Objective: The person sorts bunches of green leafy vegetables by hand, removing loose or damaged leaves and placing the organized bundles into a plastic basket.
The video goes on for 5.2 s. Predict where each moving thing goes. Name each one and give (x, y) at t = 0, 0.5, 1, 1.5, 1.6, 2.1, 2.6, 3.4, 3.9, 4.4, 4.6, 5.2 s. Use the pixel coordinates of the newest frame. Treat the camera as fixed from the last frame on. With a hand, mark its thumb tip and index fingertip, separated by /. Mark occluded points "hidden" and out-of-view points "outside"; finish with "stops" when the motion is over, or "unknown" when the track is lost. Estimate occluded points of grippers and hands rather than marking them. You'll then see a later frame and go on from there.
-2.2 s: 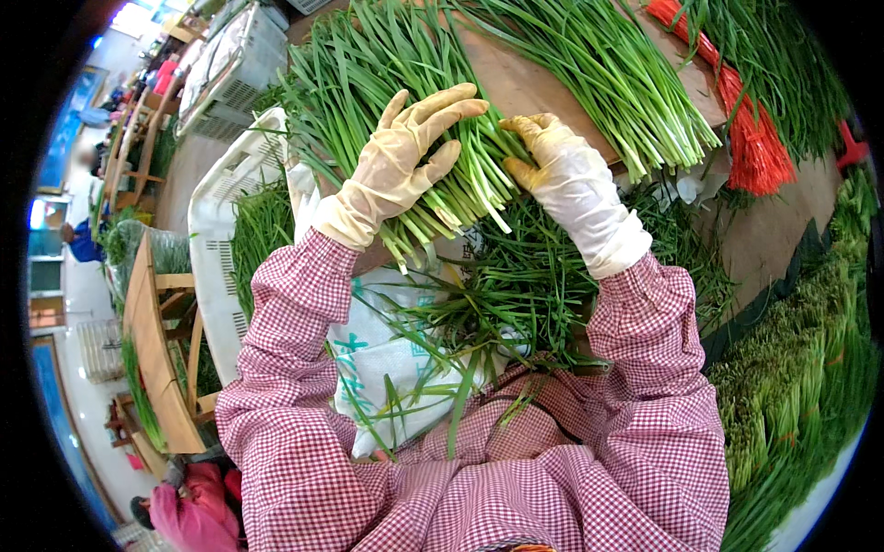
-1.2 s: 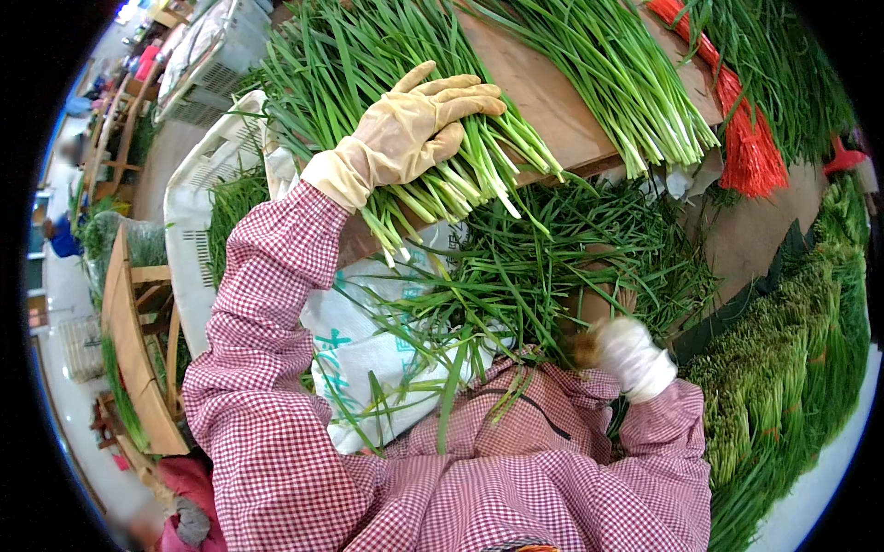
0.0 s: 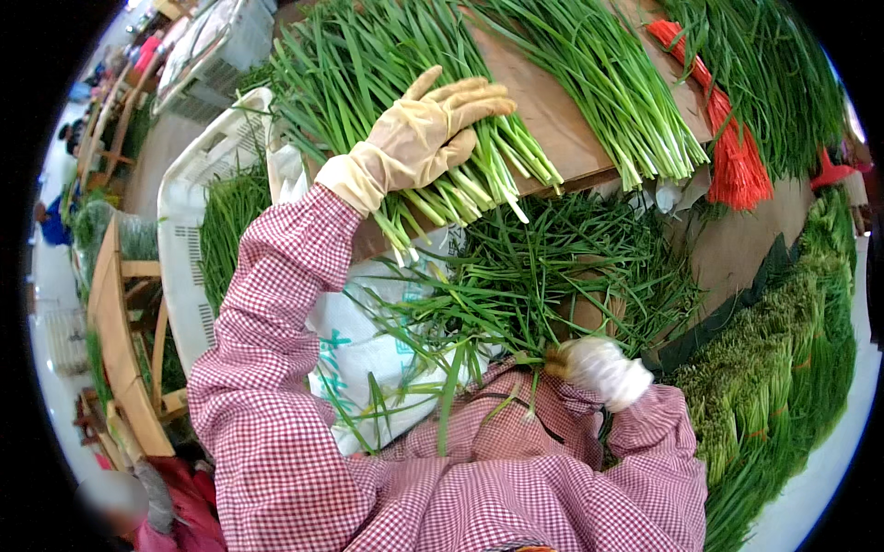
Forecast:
left hand: (472, 133)/(506, 107) (434, 175)/(469, 112) (433, 171)/(449, 98) (433, 142)/(476, 86) (431, 144)/(475, 88) (414, 155)/(453, 152) (423, 151)/(470, 119) (415, 166)/(465, 121) (410, 162)/(435, 122) (402, 170)/(436, 131) (407, 169)/(438, 131) (392, 171)/(446, 123)
right hand: (554, 339)/(556, 328) (519, 139)/(517, 100) (493, 145)/(476, 121) (483, 166)/(476, 160) (500, 205)/(495, 198) (522, 185)/(520, 154) (501, 173)/(495, 147) (511, 192)/(513, 191) (519, 245)/(515, 211) (435, 201)/(433, 176) (438, 196)/(444, 186) (478, 194)/(472, 184)

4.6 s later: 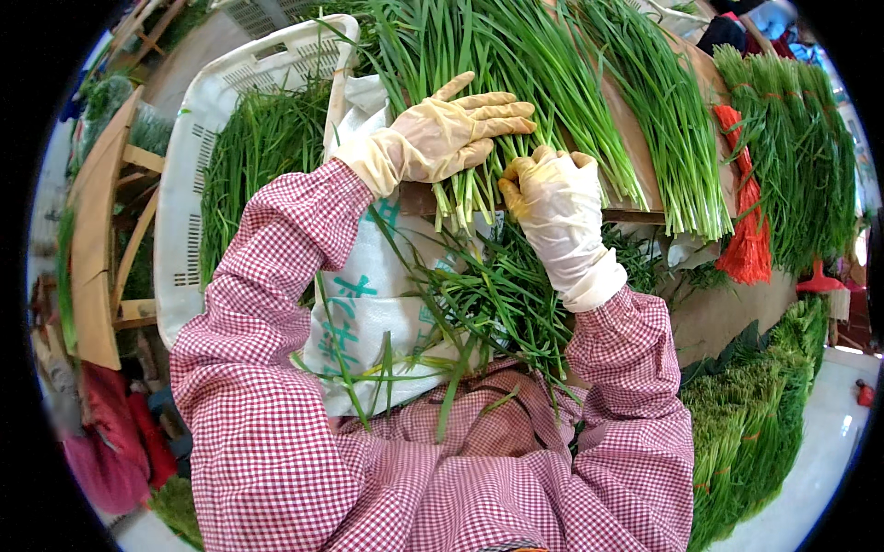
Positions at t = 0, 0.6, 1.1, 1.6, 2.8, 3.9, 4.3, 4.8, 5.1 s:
left hand: (489, 148)/(528, 125) (474, 144)/(542, 122) (500, 157)/(541, 128) (477, 151)/(509, 124) (468, 151)/(498, 121) (477, 153)/(505, 124) (475, 153)/(507, 126) (350, 127)/(364, 82) (408, 144)/(386, 99)
right hand: (506, 184)/(515, 176) (550, 195)/(548, 184) (531, 363)/(535, 357) (483, 200)/(486, 180) (473, 200)/(464, 174) (471, 193)/(474, 181) (501, 392)/(502, 378) (568, 301)/(578, 273) (500, 240)/(519, 191)

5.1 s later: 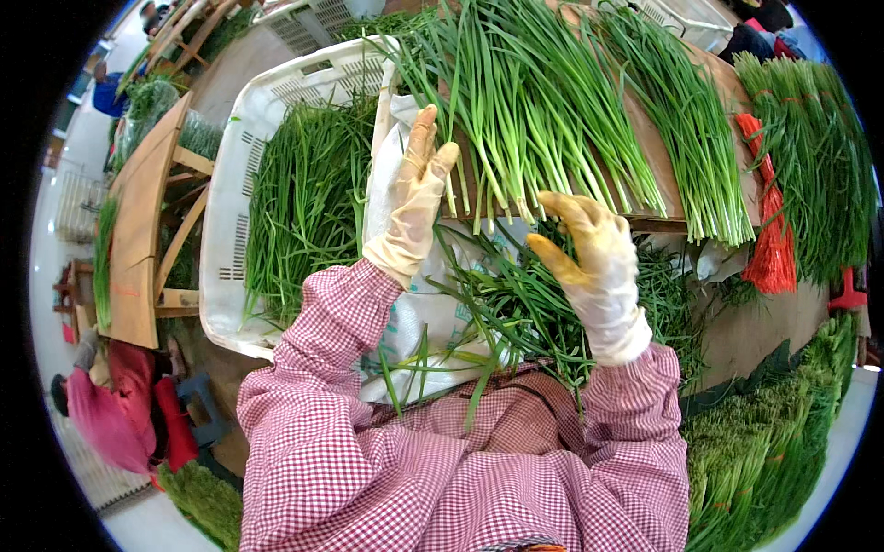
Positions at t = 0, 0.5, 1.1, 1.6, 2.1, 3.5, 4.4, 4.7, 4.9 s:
large bunch of green chives: (522, 108) (542, 108) (553, 107) (548, 112) (539, 106) (555, 131) (549, 139) (562, 135) (560, 136)
left hand: (451, 154)/(431, 113) (481, 167)/(505, 112) (513, 156)/(502, 99) (507, 184)/(530, 178) (508, 135)/(483, 77) (580, 173)/(625, 154) (582, 168)/(623, 154) (593, 170)/(629, 152) (607, 180)/(642, 158)
right hand: (533, 243)/(550, 197) (549, 213)/(549, 204) (651, 365)/(656, 359) (557, 254)/(562, 214) (609, 187)/(635, 164) (624, 209)/(643, 188) (681, 259)/(677, 261) (767, 366)/(764, 350) (658, 283)/(674, 261)

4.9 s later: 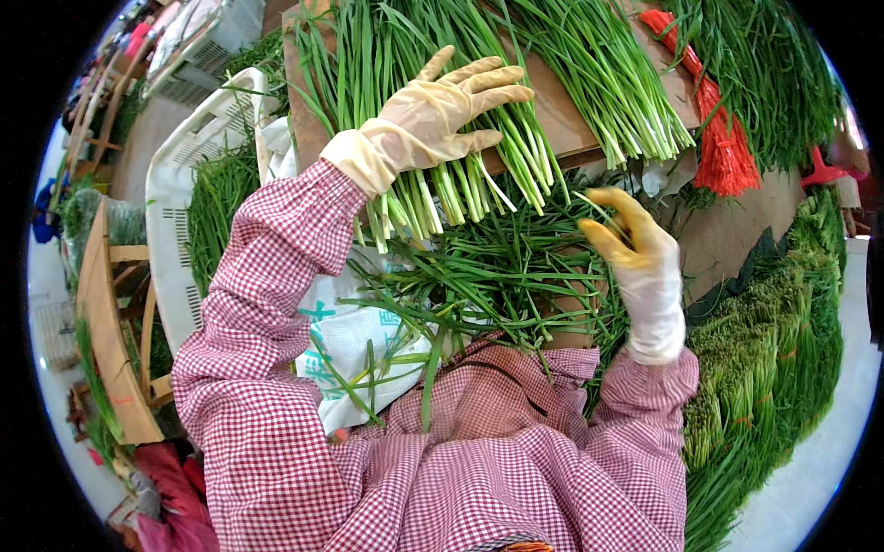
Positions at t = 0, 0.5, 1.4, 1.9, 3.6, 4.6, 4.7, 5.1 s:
large bunch of green chives: (425, 105) (427, 112) (428, 108) hidden (425, 105) (415, 95) (405, 97) (407, 94)
single green chive leaf: hidden hidden (539, 176) (645, 240) hidden hidden hidden hidden
left hand: (492, 132)/(524, 94) (506, 137)/(530, 97) (515, 151)/(529, 89) unknown
right hand: (582, 228)/(596, 196) (570, 158)/(567, 158) (584, 168)/(569, 171) (793, 327)/(782, 326) (492, 183)/(484, 195) (464, 203)/(489, 202) (464, 203)/(500, 202) (451, 174)/(442, 143)

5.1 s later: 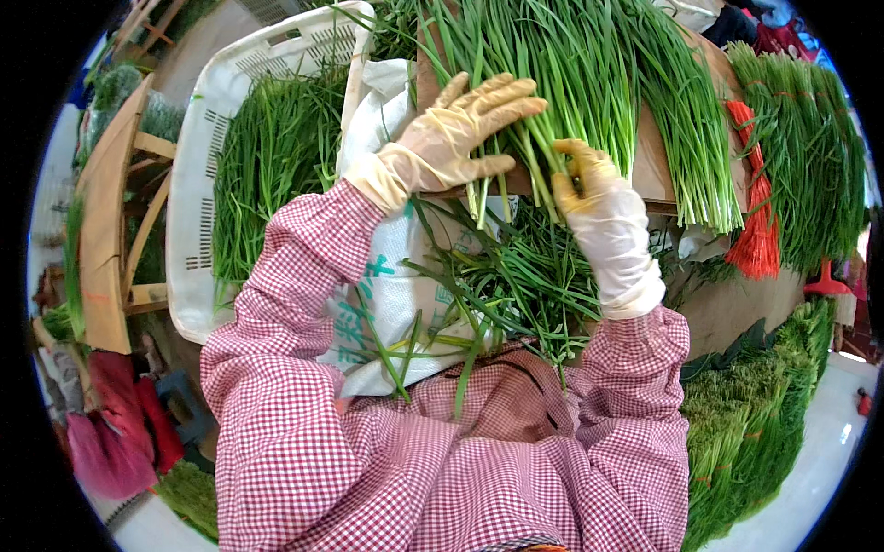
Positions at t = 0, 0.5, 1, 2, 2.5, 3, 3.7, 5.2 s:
large bunch of green chives: (546, 94) (545, 98) (546, 95) (552, 92) (521, 163) (508, 197) (502, 189) (593, 108)
left hand: (516, 164)/(539, 106) (490, 143)/(509, 98) (502, 146)/(527, 105) (486, 116)/(448, 65) (506, 222)/(462, 152) (468, 233)/(475, 214) (506, 263)/(503, 231) (648, 256)/(649, 79)
right hand: (557, 180)/(560, 150) (562, 197)/(565, 167) (507, 194)/(506, 166) (618, 142)/(650, 123) (526, 261)/(568, 212) (563, 251)/(535, 237) (507, 278)/(502, 238) (586, 240)/(531, 163)

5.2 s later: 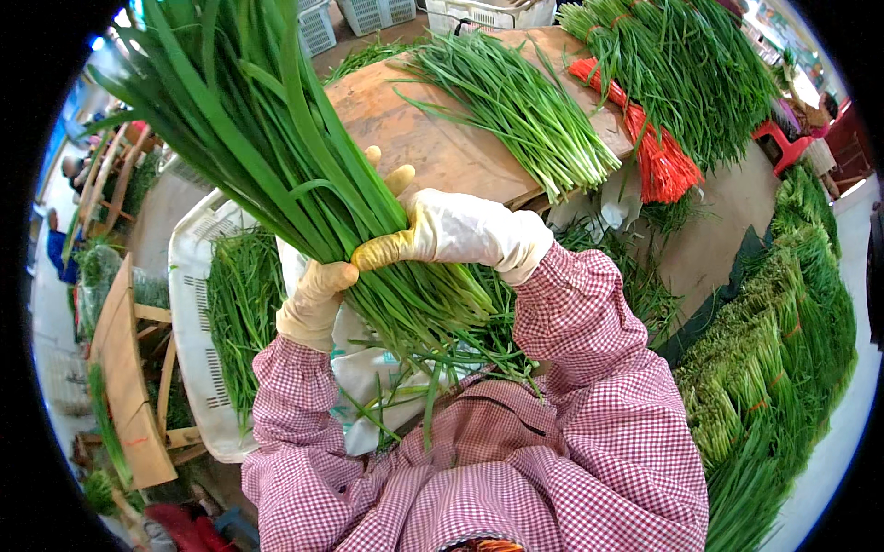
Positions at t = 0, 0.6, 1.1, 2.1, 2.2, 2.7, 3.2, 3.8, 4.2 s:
large bunch of green chives: (325, 193) (346, 240) (248, 226) (290, 163) (310, 137) (525, 27) (507, 108) (519, 107) (498, 106)
left hand: (356, 256)/(370, 138) (321, 211)/(338, 175) (213, 197)/(224, 182) (305, 139)/(311, 136) (326, 125)/(329, 121) outside (421, 31)/(384, 22) (578, 128)/(585, 131) (544, 98)/(570, 82)
right hand: (362, 268)/(346, 237) (360, 243)/(372, 254) (476, 290)/(478, 259) (360, 326)/(358, 242) (367, 322)/(362, 249) (583, 133)/(595, 98) (562, 160)/(584, 149) (632, 127)/(627, 133) (545, 143)/(556, 112)

